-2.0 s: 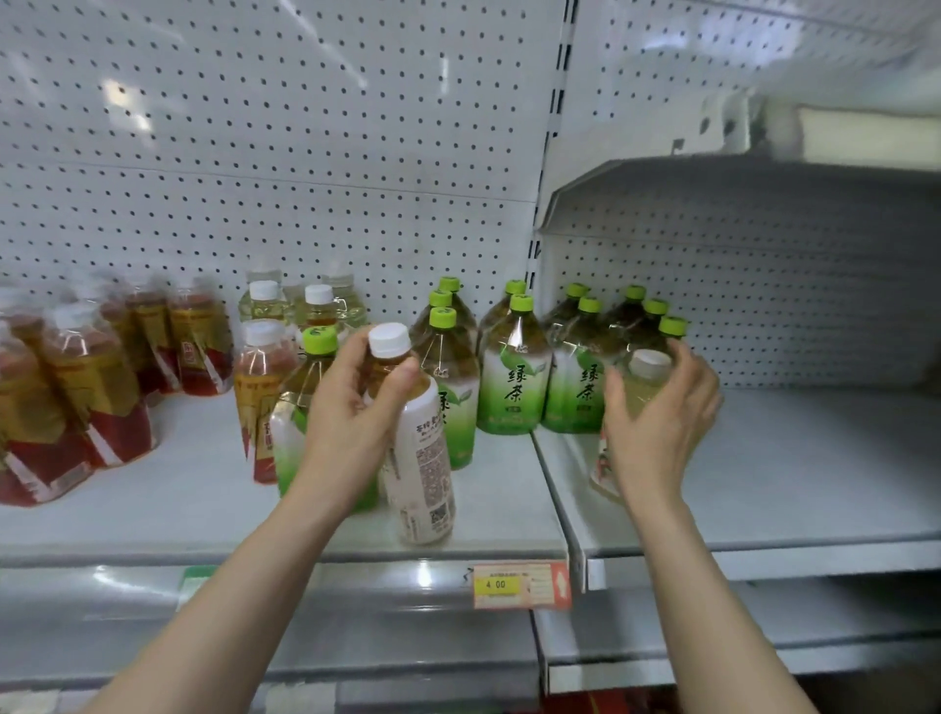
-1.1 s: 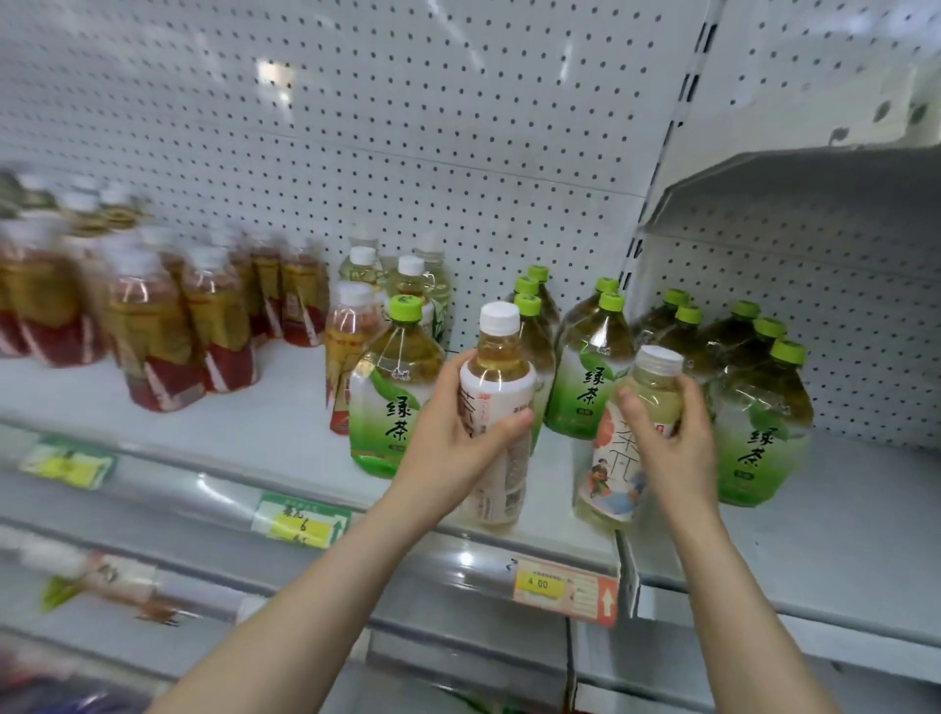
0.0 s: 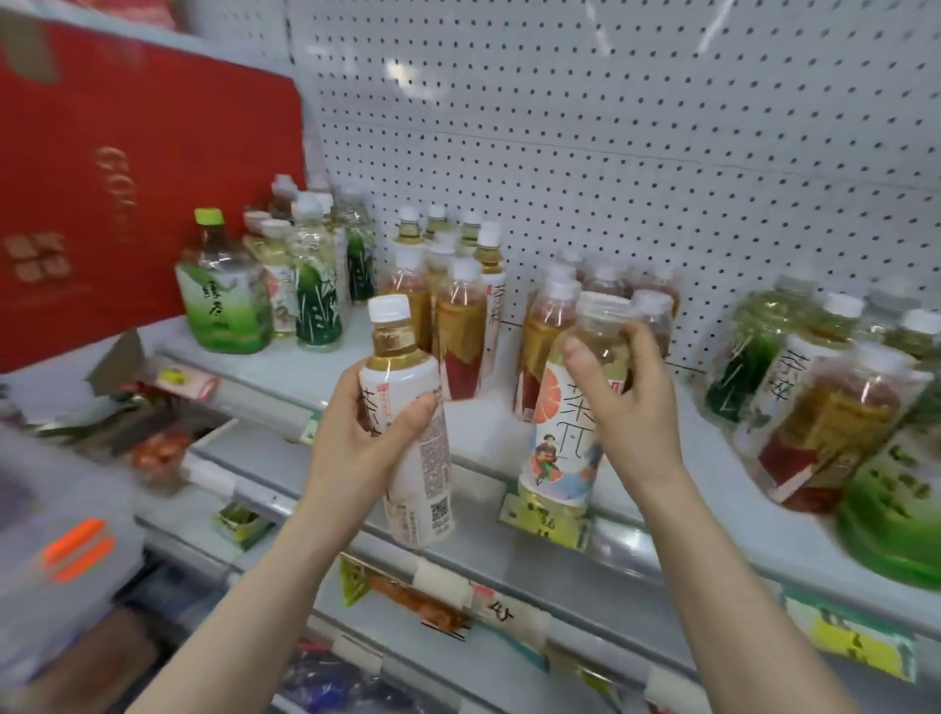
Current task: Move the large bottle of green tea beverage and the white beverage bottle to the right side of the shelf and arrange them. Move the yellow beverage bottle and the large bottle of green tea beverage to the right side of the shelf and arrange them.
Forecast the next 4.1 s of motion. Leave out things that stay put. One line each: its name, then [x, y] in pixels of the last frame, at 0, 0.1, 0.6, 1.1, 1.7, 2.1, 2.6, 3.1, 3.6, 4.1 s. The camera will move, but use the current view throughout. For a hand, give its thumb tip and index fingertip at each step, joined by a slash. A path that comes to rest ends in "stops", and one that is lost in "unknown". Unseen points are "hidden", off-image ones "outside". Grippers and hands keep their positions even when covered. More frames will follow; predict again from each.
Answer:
white-label tea bottle: [407, 427] [385, 402] [384, 337] [420, 339] [412, 358] stops
yellow tea bottle with grapefruit label: [576, 412] [532, 385] [445, 323] [468, 340] [727, 457] outside outside [924, 447] [900, 449] [900, 449]
large green tea bottle: [900, 493] [900, 493] [900, 493] [900, 493] [900, 493] [900, 493] [832, 470] [815, 465] [842, 469] outside
left hand: [430, 405]/[406, 368] [397, 379]/[378, 348] [390, 314]/[373, 276] [428, 327]/[395, 279] [539, 365]/[541, 308] outside [919, 482]/[864, 370] [890, 484]/[865, 375] [935, 500]/[900, 385] outside
right hand: [568, 343]/[583, 331] [522, 322]/[546, 306] [436, 279]/[453, 264] [456, 294]/[488, 276] [730, 387]/[781, 382] outside outside outside outside outside

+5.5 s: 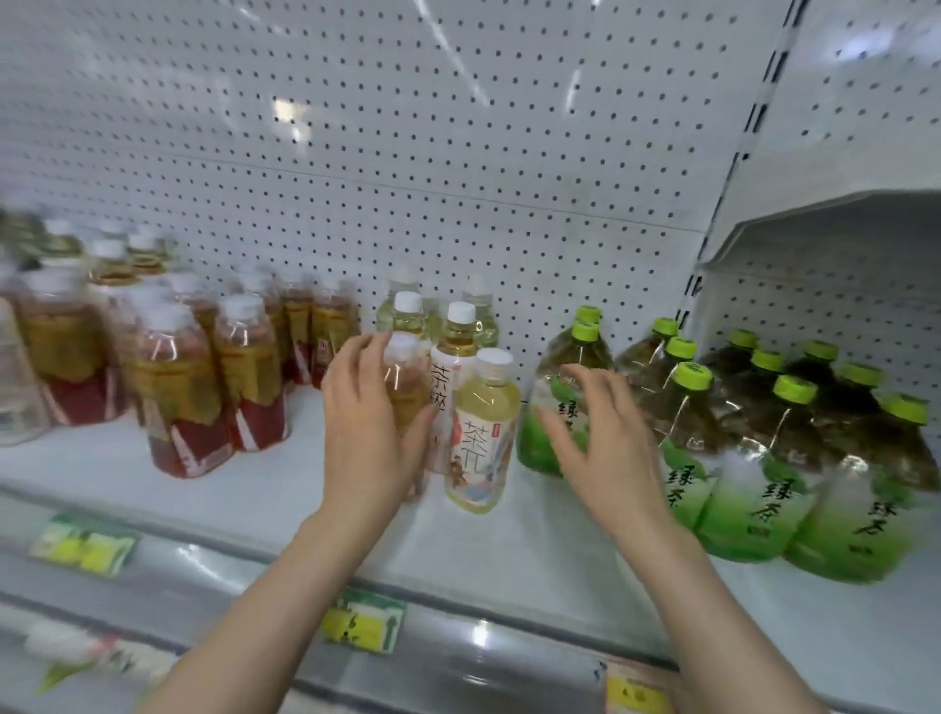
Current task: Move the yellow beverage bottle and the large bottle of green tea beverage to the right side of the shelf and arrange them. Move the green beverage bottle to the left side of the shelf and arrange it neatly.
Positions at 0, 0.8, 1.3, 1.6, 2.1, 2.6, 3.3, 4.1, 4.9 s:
green sports-cap bottle: [397, 302] [397, 302] [393, 324] [348, 357] [313, 380] [244, 387] outside outside outside
green sports-cap bottle: hidden hidden [500, 341] [506, 395] [500, 422] [500, 431] outside outside outside
left hand: [429, 406]/[382, 335] [338, 330]/[346, 308] [403, 286]/[405, 279] [356, 292]/[357, 275] [330, 348]/[310, 301] [246, 353]/[222, 308] outside outside outside
right hand: [541, 406]/[568, 362] [494, 297]/[515, 304] [487, 298]/[519, 303] [504, 315]/[534, 321] [483, 362]/[543, 352] [469, 353]/[557, 319] outside/[23, 264] outside outside/[10, 220]

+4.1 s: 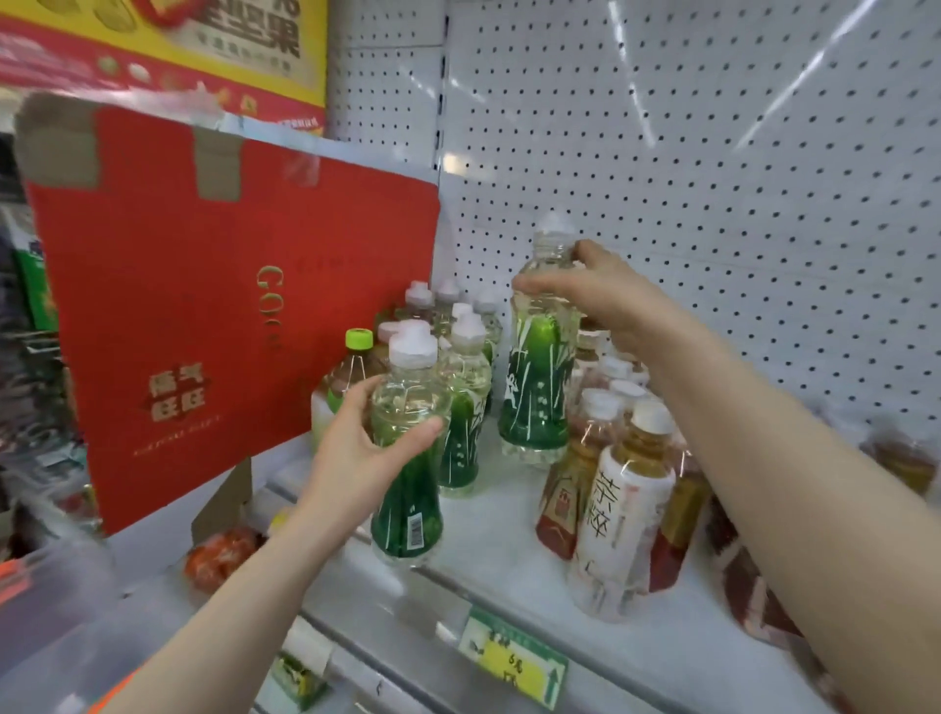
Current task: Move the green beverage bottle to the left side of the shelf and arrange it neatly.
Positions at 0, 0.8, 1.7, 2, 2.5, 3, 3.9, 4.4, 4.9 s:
green sports-cap bottle: [409, 449] [415, 427] [445, 427] [435, 426] [385, 399] [385, 384] stops
green sports-cap bottle: [541, 342] [508, 387] stops
large green tea bottle: [347, 395] [347, 395] [359, 411] [344, 417] [286, 429] [375, 471] [379, 479] [635, 602] outside
gold and red energy drink bottle: [576, 474] [576, 474] [576, 474] [576, 474] [576, 474] [576, 474] [524, 488] outside outside
left hand: [444, 422]/[390, 366] [440, 410]/[414, 359] [377, 416]/[339, 358] [364, 430]/[326, 367] [298, 421]/[275, 366] [399, 472]/[375, 406] [396, 476]/[402, 404] [680, 602]/[621, 475] outside/[805, 580]
right hand: [511, 283]/[543, 256] [491, 342]/[525, 325] [437, 360]/[476, 326] [418, 356]/[458, 322] [362, 332]/[407, 318] [576, 403]/[600, 369] [536, 411]/[578, 400] outside outside

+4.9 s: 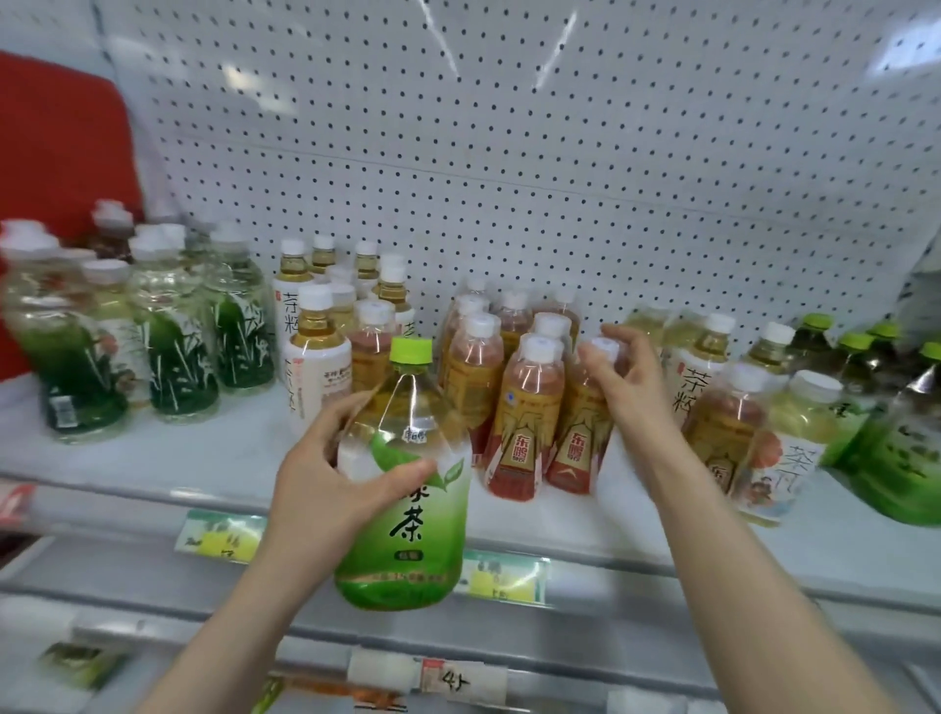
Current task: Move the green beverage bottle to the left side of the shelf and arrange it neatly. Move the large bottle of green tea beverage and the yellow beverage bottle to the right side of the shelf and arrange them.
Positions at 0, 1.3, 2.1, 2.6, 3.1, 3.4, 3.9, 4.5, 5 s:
yellow tea bottle with grapefruit label: [787, 449] [787, 449] [787, 449] [804, 451] [831, 457] [838, 456] [726, 461] [719, 379] [710, 383]
large green tea bottle: [404, 478] outside [860, 437] [881, 426] stops
gold and red energy drink bottle: [723, 434] [723, 434] [723, 434] [697, 443] [678, 408] stops
white-label tea bottle: [765, 358] [765, 358] [765, 358] [765, 358] [752, 415] [829, 437] [788, 452] stops
left hand: [440, 478]/[382, 393] [830, 443]/[816, 385] [792, 425]/[798, 375] [737, 411]/[703, 347] [797, 354]/[759, 304] [854, 384]/[838, 340] [798, 384]/[792, 349] [804, 384]/[780, 351] [789, 385]/[772, 350]
right hand: [583, 339]/[598, 326] outside [845, 400]/[901, 355] [804, 419]/[824, 362] [833, 419]/[849, 368] [839, 418]/[854, 364] [710, 400]/[711, 410] [717, 358]/[737, 316] [711, 355]/[717, 314]

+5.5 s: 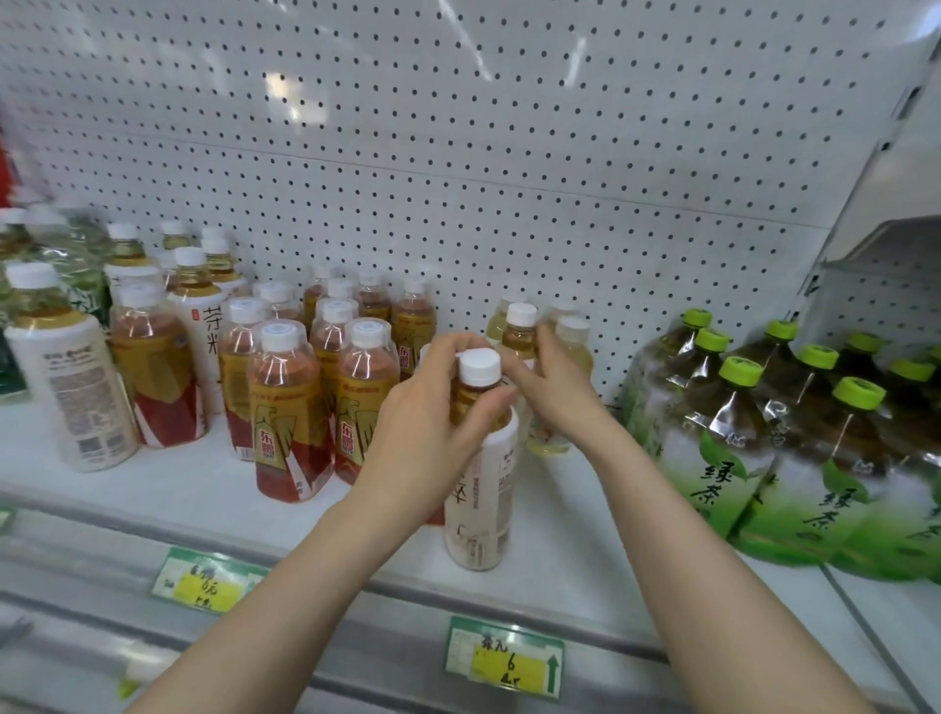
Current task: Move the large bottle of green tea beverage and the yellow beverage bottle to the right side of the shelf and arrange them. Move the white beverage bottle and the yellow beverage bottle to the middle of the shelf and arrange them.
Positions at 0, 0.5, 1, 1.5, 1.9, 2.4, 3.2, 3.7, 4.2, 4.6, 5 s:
white-label tea bottle: [71, 371] [71, 371] [71, 371] [71, 371] [71, 371] [71, 371] outside outside outside stops
white-label tea bottle: [481, 461] [503, 475] [395, 455] outside outside [87, 320] [95, 285] stops
white-label tea bottle with leaf picture: [516, 375] [627, 481] [599, 478] outside outside outside outside [5, 339] stops
yellow tea bottle with floral label: hidden hidden hidden hidden hidden [83, 304] [83, 304] [132, 342] [43, 379] outside outside
left hand: [513, 389]/[494, 353] [534, 503]/[504, 399] [421, 509]/[371, 432] outside outside [84, 331]/[59, 289] outside outside outside outside outside
right hand: [497, 345]/[509, 332] [616, 416]/[628, 390] [594, 433]/[616, 395] [126, 405]/[194, 375] [41, 352]/[121, 321] [32, 337]/[91, 295] outside/[41, 278] [104, 268]/[145, 268] [12, 316]/[62, 297] outside [84, 309]/[146, 267]

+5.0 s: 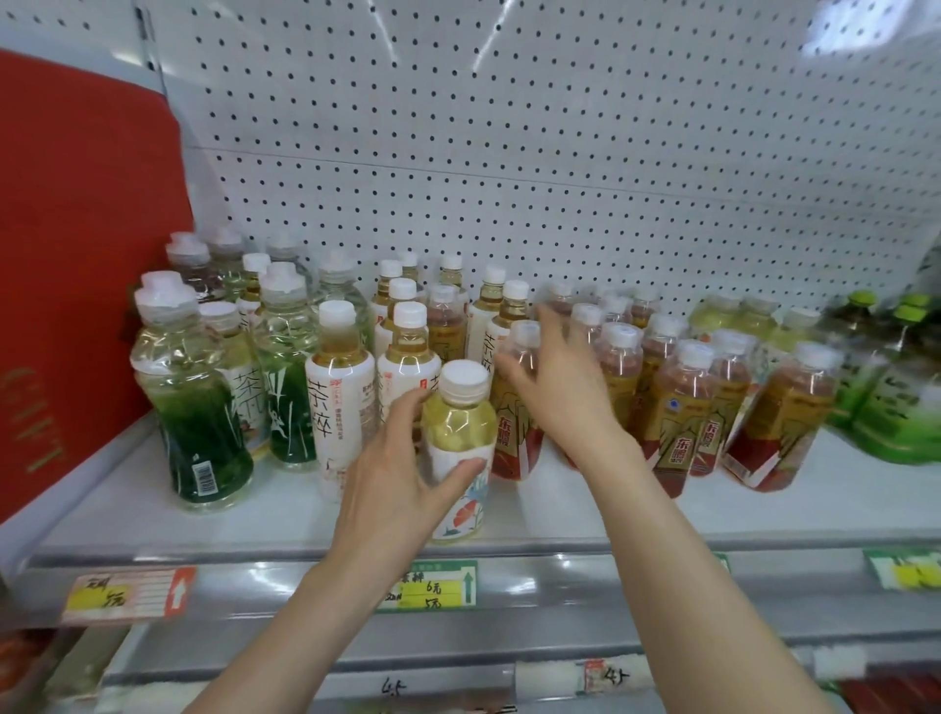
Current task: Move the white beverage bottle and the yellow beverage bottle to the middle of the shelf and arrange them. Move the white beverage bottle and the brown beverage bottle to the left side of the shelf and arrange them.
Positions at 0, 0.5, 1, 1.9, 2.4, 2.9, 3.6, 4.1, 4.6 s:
yellow tea bottle with floral label: [459, 449] [503, 424] [629, 429] outside [834, 390] [863, 394] hidden hidden hidden
gold and red energy drink bottle: [516, 402] [685, 425] [734, 437] [748, 437] stops
gold and red energy drink bottle: [444, 324] [444, 324] [444, 324] [444, 324] [444, 324] [444, 324] [446, 357] [468, 399] [508, 433]
left hand: [481, 463]/[433, 386] [527, 440]/[478, 362] [653, 435]/[612, 364] [811, 424]/[777, 360] [780, 422]/[762, 357] [749, 408]/[749, 352] [418, 411]/[388, 337] [413, 411]/[385, 331] [417, 440]/[308, 363]
right hand: [500, 354]/[536, 306] [689, 388]/[768, 332] [720, 406]/[778, 349] outside [809, 364]/[841, 336] [875, 317]/[894, 288] [440, 317]/[438, 280] [470, 336]/[469, 314] [486, 407]/[523, 360]

